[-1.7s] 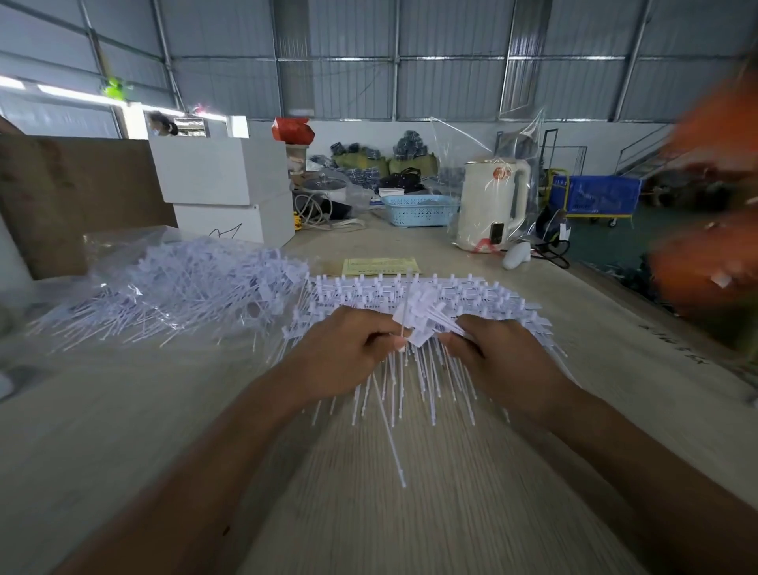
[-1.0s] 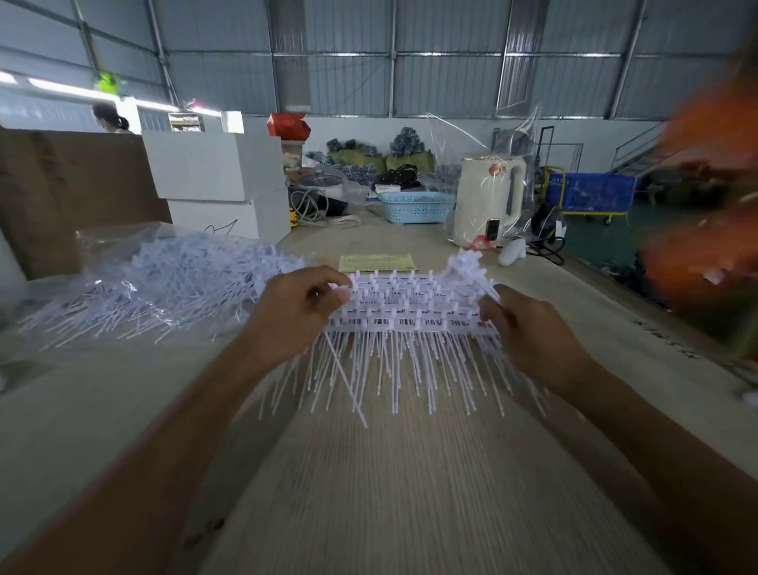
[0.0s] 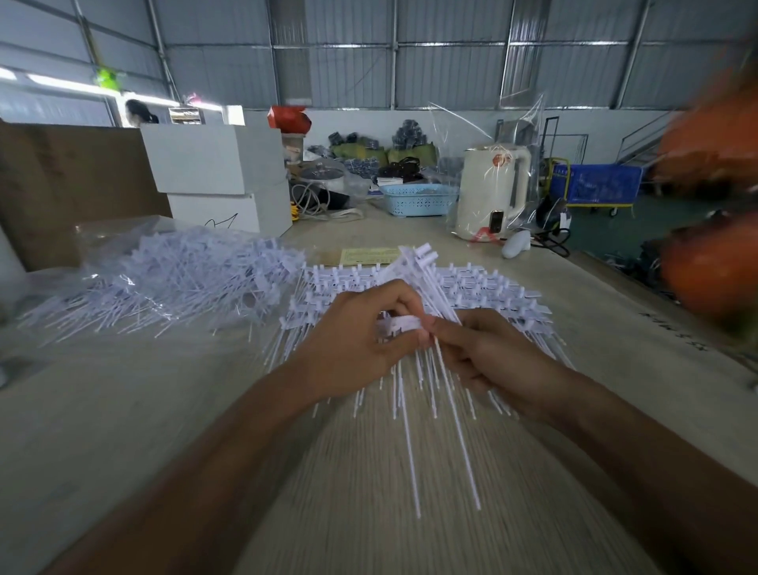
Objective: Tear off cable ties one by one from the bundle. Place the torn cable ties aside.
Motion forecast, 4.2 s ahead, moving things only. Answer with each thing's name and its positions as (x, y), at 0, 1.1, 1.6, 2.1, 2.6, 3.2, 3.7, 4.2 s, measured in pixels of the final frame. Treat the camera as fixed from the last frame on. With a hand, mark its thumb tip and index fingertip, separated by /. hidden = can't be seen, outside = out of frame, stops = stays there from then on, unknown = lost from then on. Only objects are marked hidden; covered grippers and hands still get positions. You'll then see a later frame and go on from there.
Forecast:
bunch of white cable ties: (431, 288) (434, 284) (428, 291) (460, 266) (438, 267) (432, 282) (418, 291) (406, 288)
left hand: (425, 332)/(423, 316) (408, 307)/(405, 321) (382, 287)/(391, 296) (378, 279)/(385, 290) (356, 274)/(367, 276) (390, 292)/(403, 268) (376, 274)/(374, 272) (439, 293)/(448, 332)
right hand: (422, 315)/(444, 352) (429, 309)/(430, 333) (420, 314)/(448, 353) (448, 285)/(432, 315) (432, 301)/(461, 335) (428, 302)/(415, 336) (417, 316)/(414, 353) (412, 331)/(397, 351)

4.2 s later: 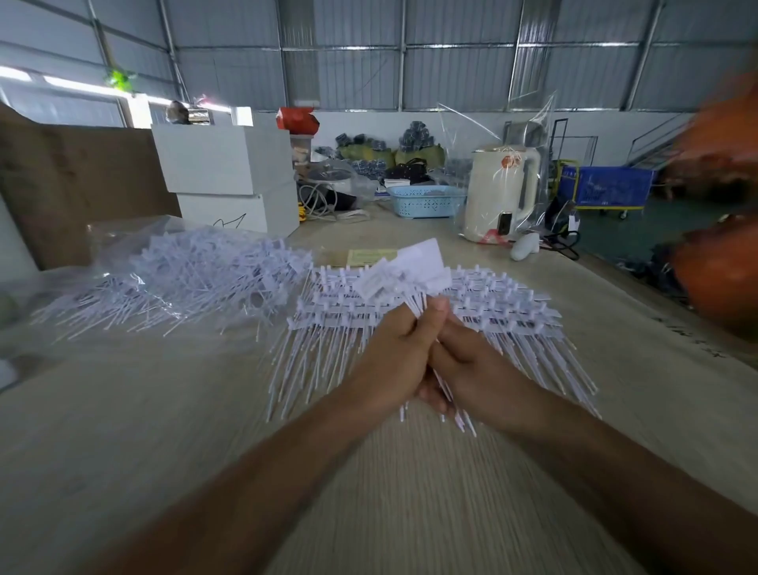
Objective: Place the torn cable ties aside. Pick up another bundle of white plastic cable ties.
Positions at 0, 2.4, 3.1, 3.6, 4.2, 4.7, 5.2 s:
bunch of white cable ties: (415, 290) (208, 305) hidden hidden hidden hidden hidden
strip of joined white cable ties: hidden (407, 324) (424, 328) (427, 315) (425, 310) (427, 303) (428, 289)
left hand: (448, 296)/(456, 335) (199, 302)/(180, 317) (364, 318)/(367, 319) (358, 302)/(366, 301) (323, 301)/(316, 293) (309, 290)/(315, 272) (305, 267)/(296, 248)
right hand: (420, 334)/(404, 354) (444, 330)/(433, 344) (487, 336)/(471, 317) (513, 311)/(500, 309) (534, 311)/(521, 303) (570, 296)/(557, 281) (555, 292)/(551, 287)

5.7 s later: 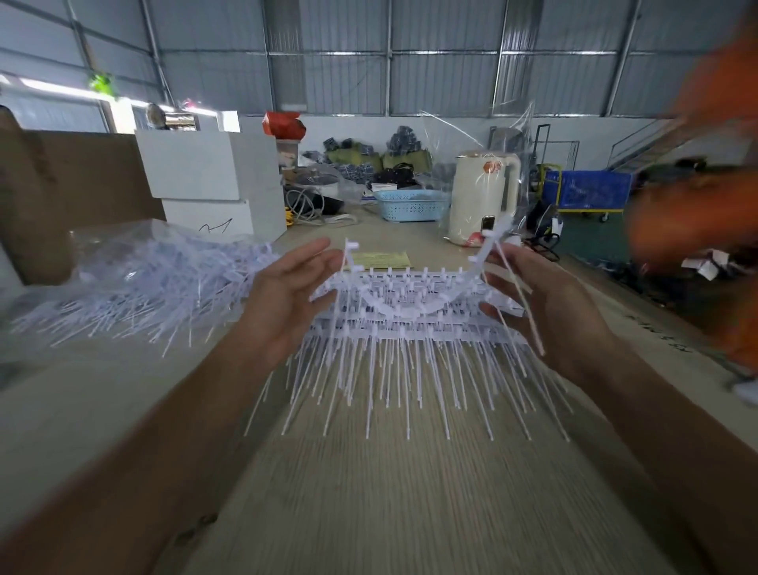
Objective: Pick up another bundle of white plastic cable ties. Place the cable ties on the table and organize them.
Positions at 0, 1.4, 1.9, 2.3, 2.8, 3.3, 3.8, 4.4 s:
strip of joined white cable ties: (409, 312) (388, 198) (344, 220) (383, 147) (382, 321) (354, 354) (323, 307) (324, 341)
left hand: (324, 268)/(330, 248) (339, 283)/(346, 279) (414, 297)/(430, 300) (294, 225)/(324, 234) (261, 299)/(256, 307) (426, 331)/(424, 306) (438, 303)/(440, 269) (417, 327)/(426, 310)
right hand: (505, 253)/(485, 252) (402, 325)/(405, 260) (412, 309)/(403, 273) (483, 269)/(466, 266) (506, 316)/(489, 308) (468, 315)/(452, 306) (478, 280)/(462, 287) (447, 321)/(449, 333)

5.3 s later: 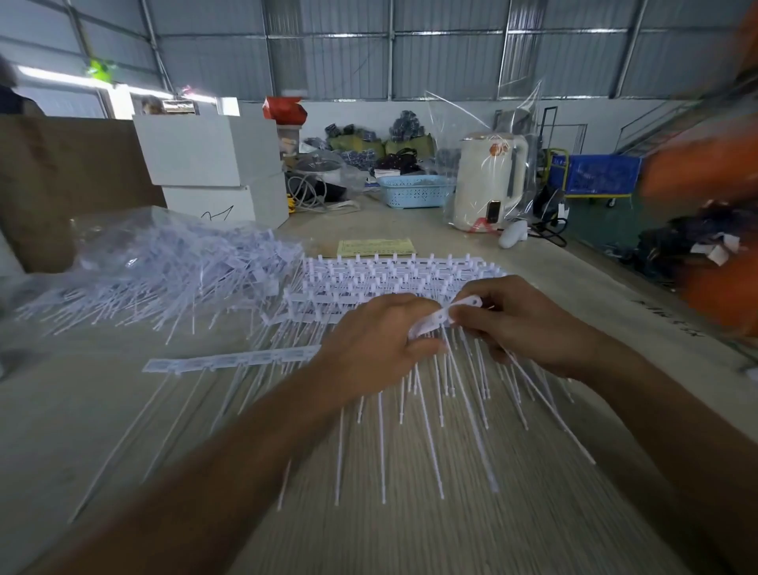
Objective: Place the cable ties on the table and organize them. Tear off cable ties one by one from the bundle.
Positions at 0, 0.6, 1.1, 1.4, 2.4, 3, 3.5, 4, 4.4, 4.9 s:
strip of joined white cable ties: (314, 354) (315, 352) (305, 358) (306, 357) (305, 358) (301, 353) (301, 354) (293, 362) (287, 350) (293, 356)
small bunch of loose white cable ties: hidden hidden hidden hidden (457, 297) (451, 298) (443, 292) (446, 294) (438, 293) (446, 278)
left hand: (442, 331)/(438, 321) (434, 327)/(436, 323) (431, 321)/(436, 311) (429, 312)/(420, 326) (449, 341)/(437, 317) (421, 321)/(413, 330) (421, 326)/(418, 341) (419, 323)/(427, 310) (414, 316)/(415, 315) (420, 307)/(424, 292)
right hand: (452, 309)/(458, 328) (450, 310)/(448, 314) (445, 294)/(430, 298) (443, 286)/(432, 292) (447, 310)/(453, 332) (438, 316)/(446, 333) (435, 325)/(441, 327) (441, 306)/(470, 325) (433, 302)/(461, 323) (449, 285)/(471, 311)

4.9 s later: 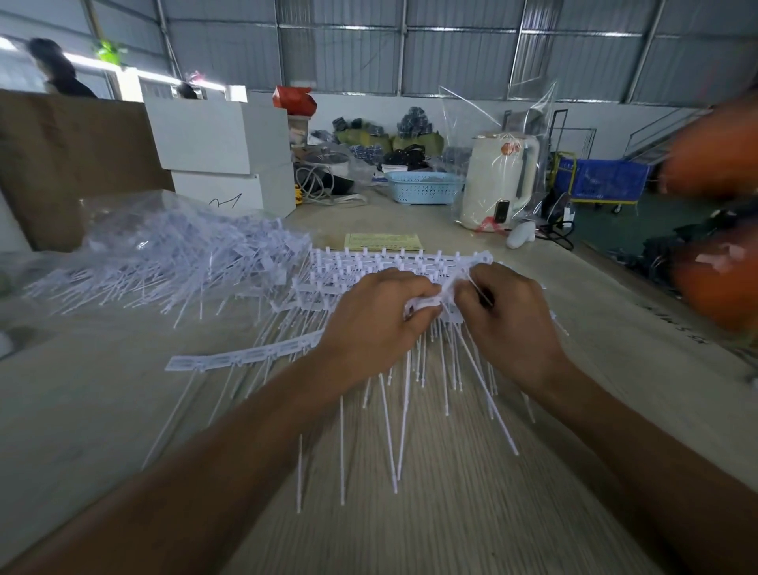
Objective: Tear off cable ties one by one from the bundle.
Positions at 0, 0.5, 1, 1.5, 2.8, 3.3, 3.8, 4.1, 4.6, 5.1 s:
strip of joined white cable ties: (306, 344) (323, 333) (316, 343) (315, 344) (309, 341) (319, 329) (308, 335) (303, 341) (294, 344) (302, 337)
small bunch of loose white cable ties: (462, 273) (517, 245) (475, 260) (475, 257) (463, 245) (454, 254) (431, 270) (440, 256) (429, 279) (447, 279)
left hand: (434, 300)/(438, 286) (450, 308)/(456, 287) (437, 332)/(451, 309) (438, 329)/(450, 307) (444, 310)/(430, 278) (428, 315)/(437, 278) (421, 301)/(424, 308) (422, 304)/(438, 286) (406, 289)/(412, 272) (419, 283)/(427, 283)
right hand: (464, 280)/(486, 307) (525, 244)/(529, 275) (469, 273)/(479, 280) (477, 277)/(477, 282) (473, 259)/(460, 297) (449, 283)/(455, 311) (444, 303)/(466, 322) (439, 289)/(438, 310) (436, 288)/(445, 336) (458, 281)/(475, 320)

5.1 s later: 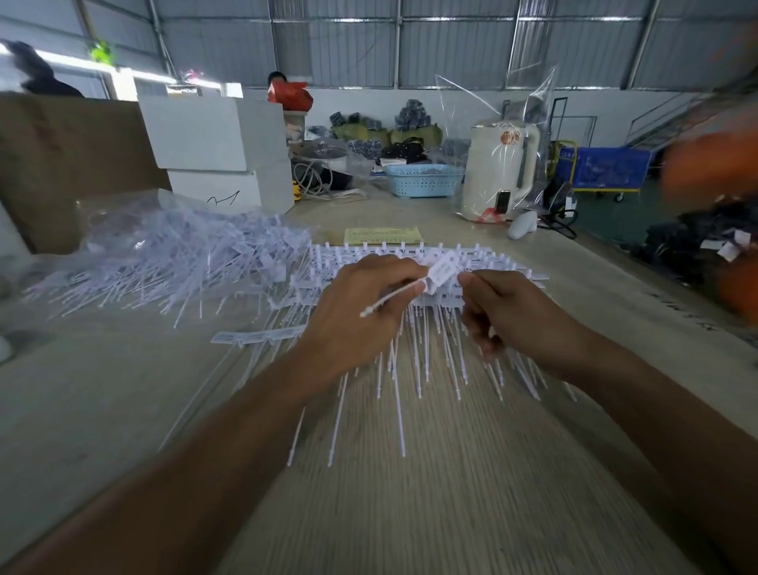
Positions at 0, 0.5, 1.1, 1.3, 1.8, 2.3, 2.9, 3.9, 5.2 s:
small bunch of loose white cable ties: (448, 270) (511, 227) (443, 255) (447, 255) (439, 255) (439, 250) (445, 250) (443, 241) (433, 269)
left hand: (419, 275)/(428, 276) (418, 310)/(430, 303) (427, 290)/(438, 273) (418, 302)/(426, 267) (419, 295)/(424, 286) (424, 297)/(427, 295) (420, 288)/(433, 291) (426, 282)/(421, 289) (430, 308)/(407, 263)
right hand: (459, 272)/(477, 312) (525, 233)/(525, 254) (436, 281)/(442, 305) (443, 279)/(440, 301) (436, 281)/(453, 310) (440, 282)/(454, 306) (449, 279)/(433, 288) (439, 264)/(427, 280) (440, 283)/(430, 307)

